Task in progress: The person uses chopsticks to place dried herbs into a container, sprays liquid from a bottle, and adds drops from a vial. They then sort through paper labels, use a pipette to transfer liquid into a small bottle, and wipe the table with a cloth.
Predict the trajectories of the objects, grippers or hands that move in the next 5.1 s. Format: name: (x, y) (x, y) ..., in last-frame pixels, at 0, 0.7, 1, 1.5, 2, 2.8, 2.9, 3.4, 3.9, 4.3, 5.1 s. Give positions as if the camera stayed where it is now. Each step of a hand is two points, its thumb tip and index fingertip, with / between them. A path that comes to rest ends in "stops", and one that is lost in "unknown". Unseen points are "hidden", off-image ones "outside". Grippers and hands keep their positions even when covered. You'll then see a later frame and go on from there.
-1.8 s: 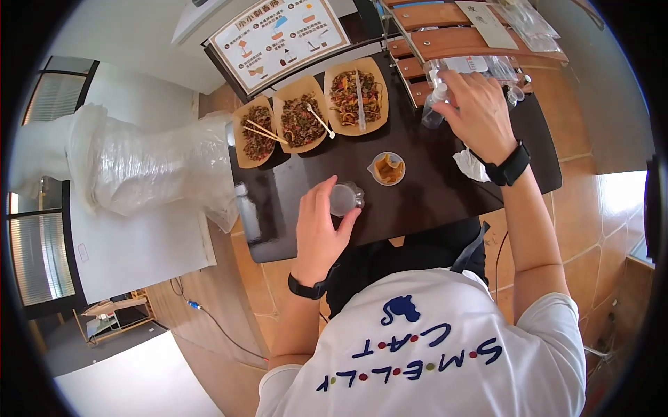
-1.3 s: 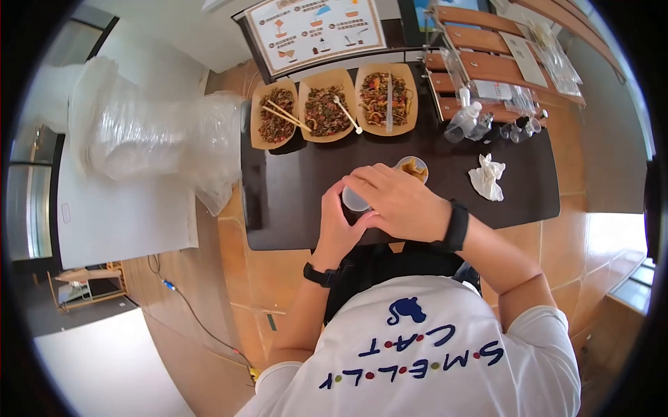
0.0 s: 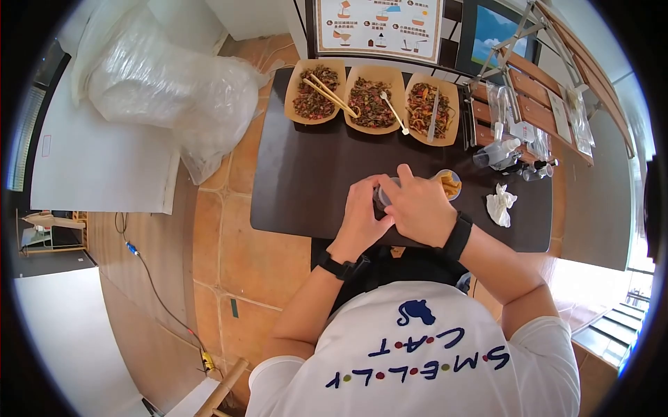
clear plastic jar: (386, 196) (380, 182) (375, 176) stops
round translucent jar lid: (388, 191) (380, 177) (372, 171) stops
small plastic measuring beaker: (447, 186) (447, 186) (443, 186) (437, 189) (430, 192) stops
brown filter paper: (449, 185) (449, 185) (443, 185) (439, 188) (429, 189) (438, 190) stops
crumpled white tissue: (501, 205) (501, 205) (501, 205) (501, 205) (505, 201) (494, 205) (493, 205) (507, 199) (498, 205) (494, 206) (486, 210)
left hand: (394, 214)/(384, 179) (386, 200)/(367, 161) (382, 196)/(353, 156) (441, 224)/(439, 167) (430, 208)/(426, 166) (448, 226)/(434, 170) (449, 226)/(435, 171) (450, 220)/(439, 165) (443, 221)/(431, 170) (438, 217)/(426, 170) (440, 210)/(436, 172)
right hand: (393, 214)/(383, 184) (445, 208)/(461, 163) (443, 200)/(453, 171) (442, 212)/(451, 172) (500, 215)/(505, 203) (507, 203)/(514, 183) (503, 208)/(508, 187) (489, 204)/(495, 180) (515, 203)/(520, 189) (503, 206)/(507, 187) (502, 217)/(503, 207)

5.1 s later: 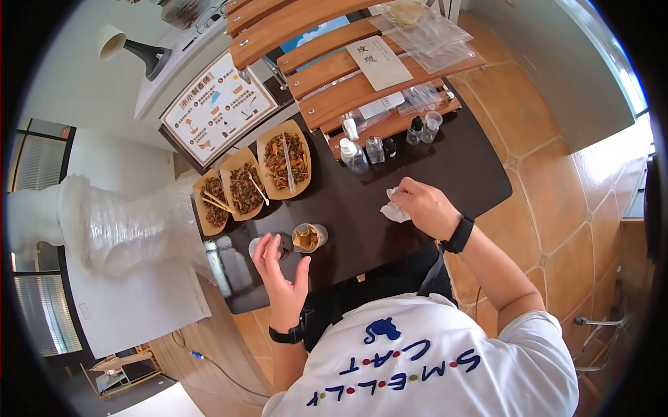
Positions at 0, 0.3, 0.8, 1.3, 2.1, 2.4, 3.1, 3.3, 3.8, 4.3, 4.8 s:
crumpled white tissue: (396, 207) (434, 157) (400, 206) (444, 177) (364, 235) (340, 259) (338, 274) (361, 233) (333, 212) (348, 254) (366, 222)
left hand: (307, 259)/(276, 236) (301, 264)/(276, 245) (297, 273)/(280, 257) (290, 283)/(277, 269) (276, 271)/(225, 255) (282, 255)/(235, 233) (287, 262)/(238, 241) (291, 265)/(239, 243) (287, 263)/(240, 243) (282, 276)/(238, 243) (288, 279)/(244, 244)
right hand: (407, 210)/(398, 201) (442, 163)/(437, 158) (409, 217)/(404, 213) (450, 179)/(448, 179) (371, 241)/(367, 240) (348, 267)/(343, 264) (345, 277)/(335, 276) (371, 238)/(362, 237) (343, 211)/(335, 210) (352, 259)/(342, 255) (348, 226)/(328, 213)

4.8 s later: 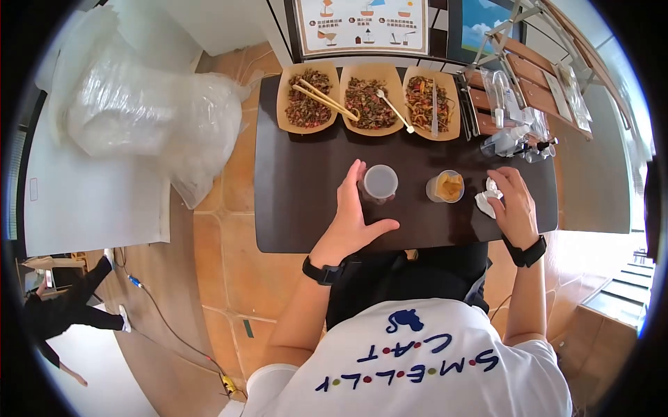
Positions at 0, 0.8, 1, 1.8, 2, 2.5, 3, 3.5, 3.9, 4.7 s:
clear plastic jar: (379, 185) (379, 185) (379, 185) (379, 185) (379, 185) (379, 185) (379, 185) (379, 185) (379, 185) (393, 200)
round translucent jar lid: (380, 181) (380, 181) (380, 181) (380, 181) (380, 181) (380, 181) (380, 181) (380, 181) (385, 185) (394, 194)
brown filter paper: (449, 187) (456, 186) (452, 187) (448, 191) (450, 191) (455, 190) (454, 188) (453, 186) (461, 190) (468, 190)
left hand: (395, 226)/(354, 162) (395, 213)/(366, 165) (398, 211)/(359, 165) (445, 182)/(451, 171) (450, 180)/(454, 172) (452, 210)/(466, 204) (448, 213)/(463, 197) (447, 213)/(457, 197) (443, 206)/(445, 162) (411, 213)/(377, 175)
right hand: (498, 194)/(494, 174) (466, 197)/(470, 178) (466, 207)/(471, 193) (474, 201)/(471, 203) (476, 202)/(472, 204) (474, 195)/(467, 193) (471, 196)/(470, 197) (468, 200)/(468, 197) (479, 205)/(475, 185) (461, 233)/(471, 187)

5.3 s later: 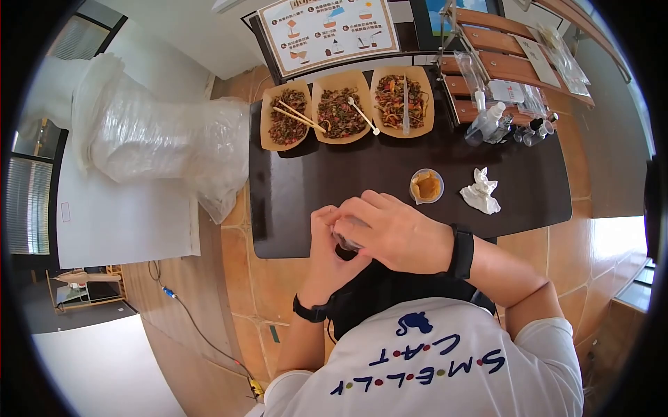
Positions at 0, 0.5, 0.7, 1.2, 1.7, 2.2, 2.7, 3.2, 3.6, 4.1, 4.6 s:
clear plastic jar: (348, 236) (340, 229) (338, 236) (322, 229) (334, 226) (424, 219) (459, 182) (439, 181) (433, 180) (424, 182) (426, 185)
round translucent jar lid: (352, 229) (347, 223) (344, 232) (355, 210) stops
left hand: (374, 251)/(345, 209) (361, 240)/(327, 201) (363, 246)/(329, 206) (341, 251)/(307, 206) (351, 244)/(314, 200) (432, 262)/(402, 189) (430, 244)/(434, 203) (418, 239)/(423, 208) (417, 239)/(422, 208) (416, 239)/(420, 209) (408, 233)/(411, 208)
right hand: (364, 252)/(347, 221) (358, 243)/(339, 198) (366, 236)/(333, 224) (369, 229)/(344, 189) (355, 231)/(350, 202) (418, 248)/(424, 188) (463, 200)/(459, 160) (462, 193)/(439, 165) (457, 192)/(424, 167) (448, 193)/(414, 172) (457, 190)/(429, 163)

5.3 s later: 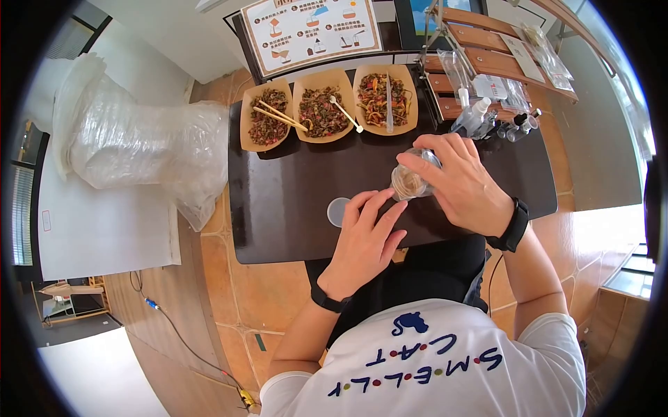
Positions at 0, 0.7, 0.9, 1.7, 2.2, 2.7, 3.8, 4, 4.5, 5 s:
clear plastic jar: (415, 174) (414, 172) (414, 171) (417, 173) (435, 182) (351, 196) (312, 186) stops
right hand: (442, 182)/(409, 159) (440, 184)/(403, 163) (439, 184)/(402, 161) (442, 184)/(409, 160) (446, 207)/(441, 156) (418, 233)/(422, 162) (441, 217)/(443, 174) (440, 214)/(441, 174) (424, 200)/(423, 187) (423, 204)/(425, 196)

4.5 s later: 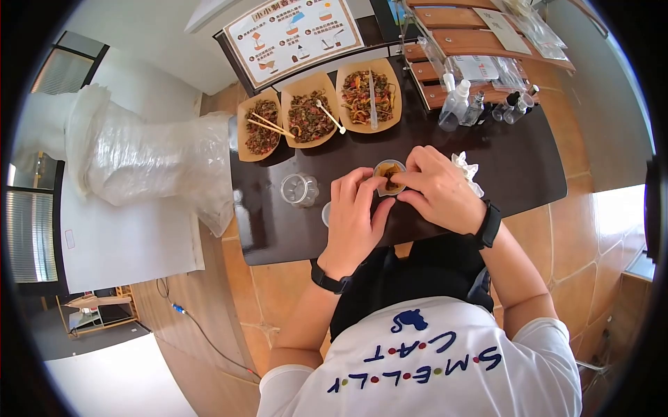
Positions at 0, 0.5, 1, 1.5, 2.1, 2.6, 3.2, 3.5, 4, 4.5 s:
small plastic measuring beaker: (389, 178) (393, 183) (395, 189) (395, 193) stops
brown filter paper: (389, 178) (393, 181) (395, 188) (394, 183) (391, 188) (391, 193) (288, 185) (283, 191) (295, 189) (295, 189)
left hand: (388, 202)/(381, 175) (387, 204)/(383, 186) (389, 208)/(388, 201) (389, 210)/(388, 202) (400, 204)/(387, 173) (387, 194)/(384, 184) (281, 194)/(274, 185) (279, 196)/(273, 193) (290, 196)/(276, 182) (283, 214)/(265, 198)
right hand: (407, 195)/(402, 183) (407, 200)/(407, 192) (407, 202)/(411, 200) (409, 198)/(414, 196) (408, 197)/(410, 192) (428, 187)/(425, 171) (433, 192)/(428, 180) (429, 197)/(423, 187) (443, 187)/(441, 173) (505, 118)/(505, 98)

